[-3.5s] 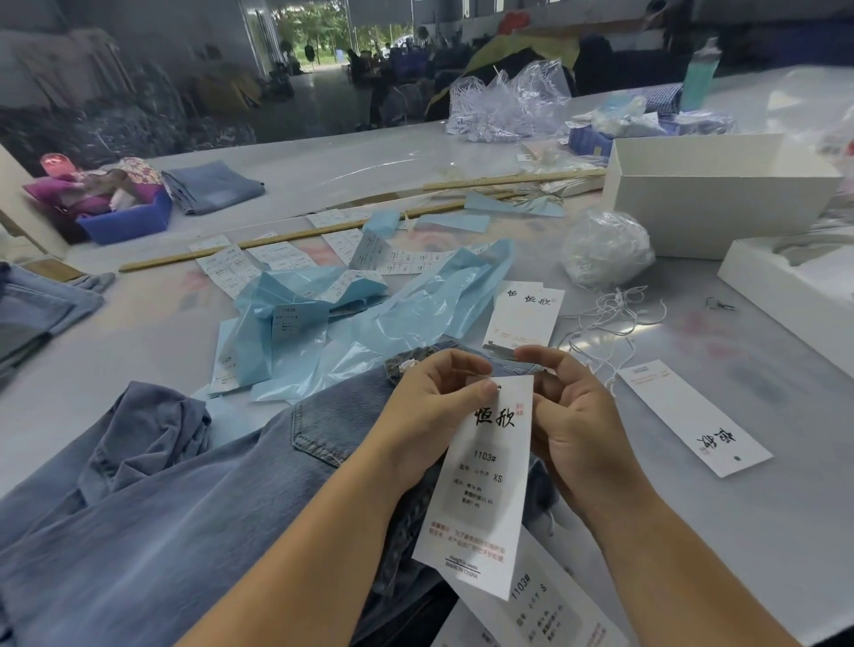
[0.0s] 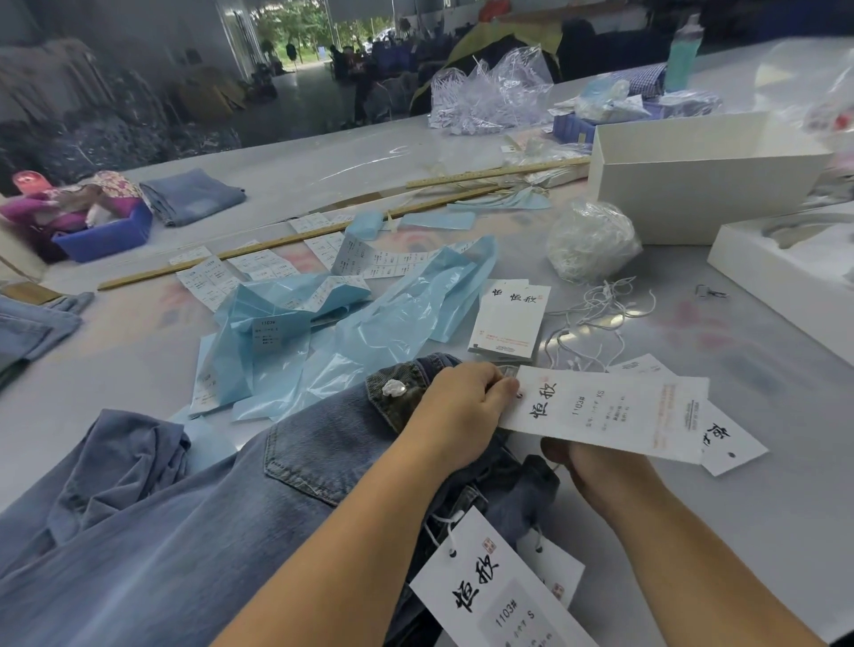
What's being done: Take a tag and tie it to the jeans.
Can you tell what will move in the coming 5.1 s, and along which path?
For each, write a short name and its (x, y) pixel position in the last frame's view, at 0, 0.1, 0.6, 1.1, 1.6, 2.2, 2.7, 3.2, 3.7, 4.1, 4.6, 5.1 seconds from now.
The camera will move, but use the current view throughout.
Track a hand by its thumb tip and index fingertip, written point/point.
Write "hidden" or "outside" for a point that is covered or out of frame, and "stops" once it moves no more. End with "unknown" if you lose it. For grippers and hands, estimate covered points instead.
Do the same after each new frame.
white paper hang tag with string: (607, 411) (606, 408) (627, 470) (597, 520) (585, 507) (584, 505) (598, 497) (601, 504) (598, 493) (590, 490) (570, 489) (548, 461)
left hand: (513, 375)/(505, 405) (510, 369)/(497, 407) (511, 366)/(478, 404) (516, 362)/(511, 397) (479, 386)/(505, 389) (508, 394)/(525, 384) (442, 348)/(450, 349) (505, 353)/(512, 357) (543, 378)/(545, 386) (539, 385)/(542, 389) (542, 391)/(539, 390) (533, 387)/(530, 388)

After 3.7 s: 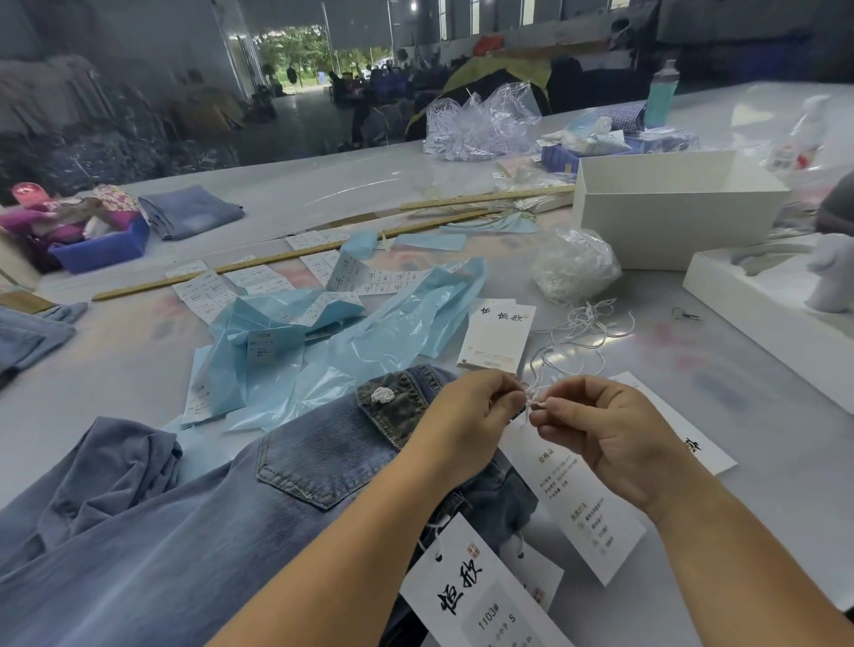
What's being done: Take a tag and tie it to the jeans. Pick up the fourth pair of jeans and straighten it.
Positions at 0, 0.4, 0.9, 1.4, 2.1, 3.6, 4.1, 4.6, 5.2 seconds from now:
white paper hang tag with string: (574, 499) (567, 497) (548, 496) (529, 469) (543, 485) (515, 339) (442, 456) (267, 442) hidden
gray-blue jeans with dark pocket flap: (220, 534) (220, 534) (220, 534) (220, 534) (220, 534) (164, 567) (197, 559) (132, 522) hidden
left hand: (524, 390)/(526, 398) (521, 398)/(524, 402) (523, 403)/(521, 402) (515, 400)/(512, 401) (517, 412)/(504, 401) (314, 602)/(325, 551) (141, 616)/(107, 489) (22, 545)/(47, 522) unknown
right hand: (548, 407)/(542, 400) (536, 395)/(531, 384) (520, 398)/(527, 388) (518, 396)/(522, 390) (512, 415)/(518, 408) (290, 500)/(364, 460) (310, 500)/(269, 474) (125, 509)/(121, 500) unknown

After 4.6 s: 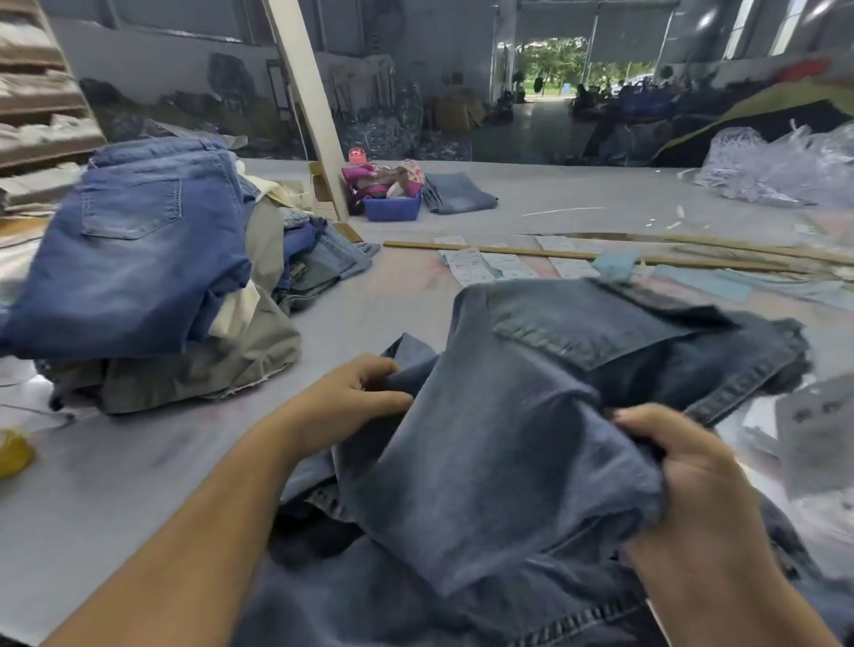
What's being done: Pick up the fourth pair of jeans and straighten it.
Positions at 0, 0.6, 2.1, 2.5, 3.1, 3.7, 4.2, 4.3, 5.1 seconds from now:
white paper hang tag with string: (817, 438) hidden hidden hidden (815, 511) hidden hidden hidden (658, 317)
gray-blue jeans with dark pocket flap: (507, 434) hidden hidden hidden (443, 416) (377, 404) (373, 431) (368, 428) (405, 358)

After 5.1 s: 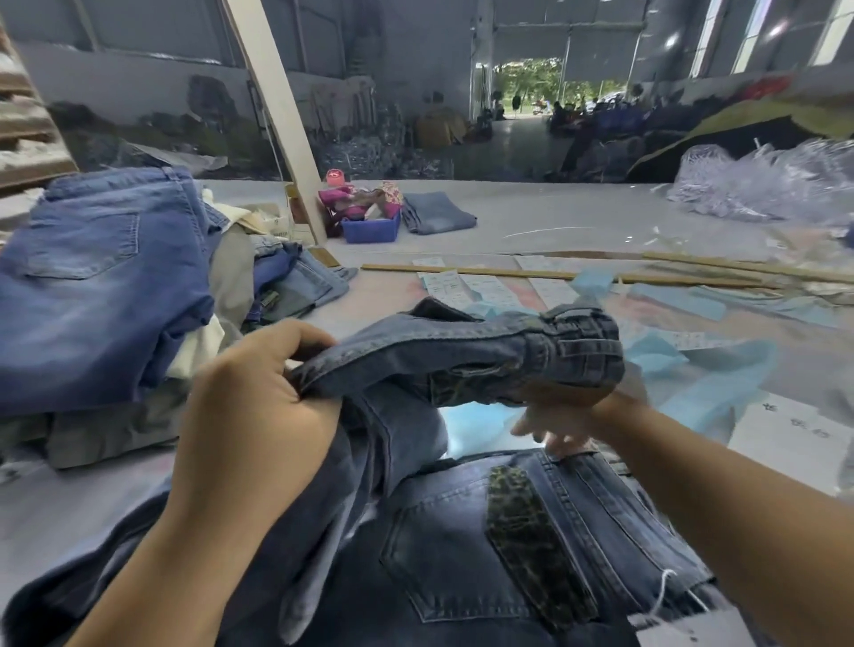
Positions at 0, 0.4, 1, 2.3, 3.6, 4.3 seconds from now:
white paper hang tag with string: (632, 387) (669, 442) (748, 477) hidden (778, 499) hidden
gray-blue jeans with dark pocket flap: (374, 407) (420, 381) (430, 442) (478, 523) (425, 490) (425, 490)
crumpled light blue plastic sheet: (647, 367) (647, 367) (647, 367) (647, 367) (647, 367) (576, 360)
left hand: (337, 374)/(346, 357) (381, 319)/(389, 314) (442, 403)/(434, 381) (423, 593)/(429, 489) (658, 424)/(627, 400) (549, 378)/(553, 365)
right hand: (511, 423)/(526, 429) (479, 511)/(515, 415) (578, 453)/(563, 432) (725, 549)/(695, 488) (617, 529)/(614, 440) (672, 389)/(683, 379)

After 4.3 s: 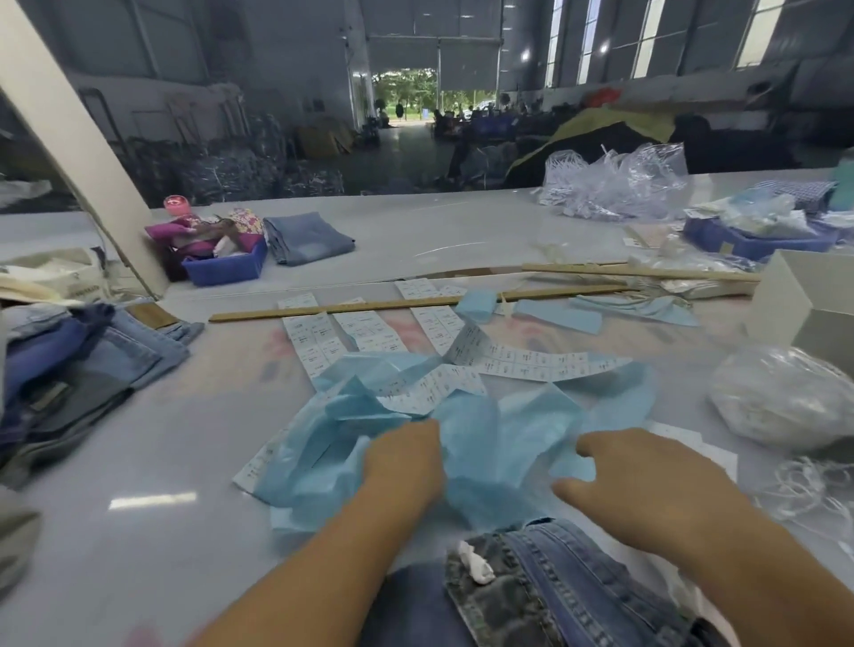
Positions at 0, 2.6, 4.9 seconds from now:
crumpled light blue plastic sheet: (447, 434) (503, 572) (503, 572)
right hand: (551, 469)/(562, 442) outside/(640, 501) outside

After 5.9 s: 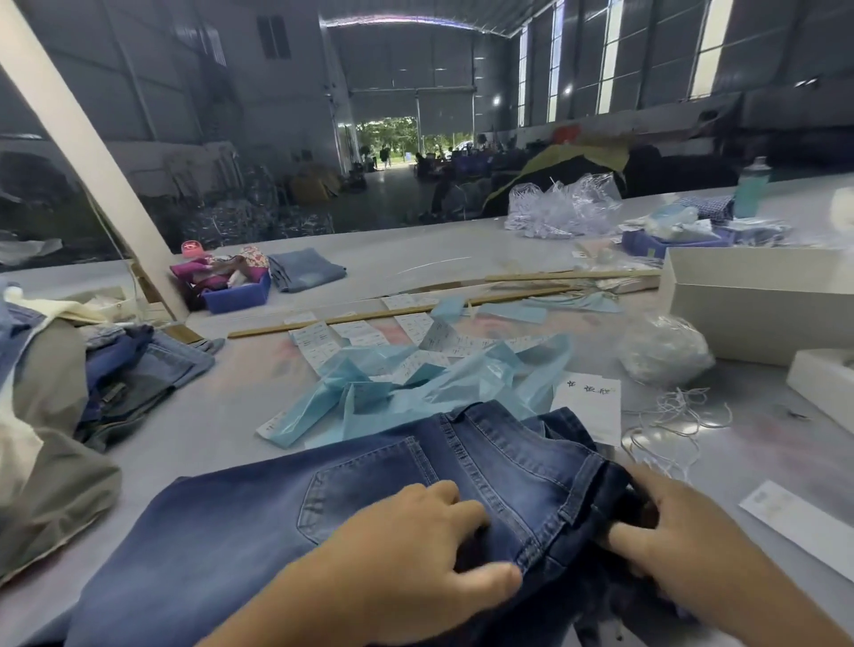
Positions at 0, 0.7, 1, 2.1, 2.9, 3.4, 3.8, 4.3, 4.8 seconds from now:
dark blue faded jeans: (327, 527) (362, 495) (340, 520) (351, 531) (396, 576) (364, 582) (358, 621) (346, 606) (351, 620)
left hand: (525, 569)/(485, 532) (471, 472)/(474, 467) (444, 496)/(469, 468) (537, 515)/(487, 504) (449, 475)/(453, 456) (361, 394)/(365, 392) (429, 506)/(395, 502) (350, 443)/(357, 459) (322, 488)/(312, 438)
right hand: (595, 535)/(567, 478) (472, 523)/(471, 536) (504, 499)/(510, 448) (540, 496)/(526, 421) (536, 482)/(519, 447) (435, 589)/(489, 399) (403, 565)/(445, 414) (447, 557)/(455, 435) (384, 446)/(378, 427)

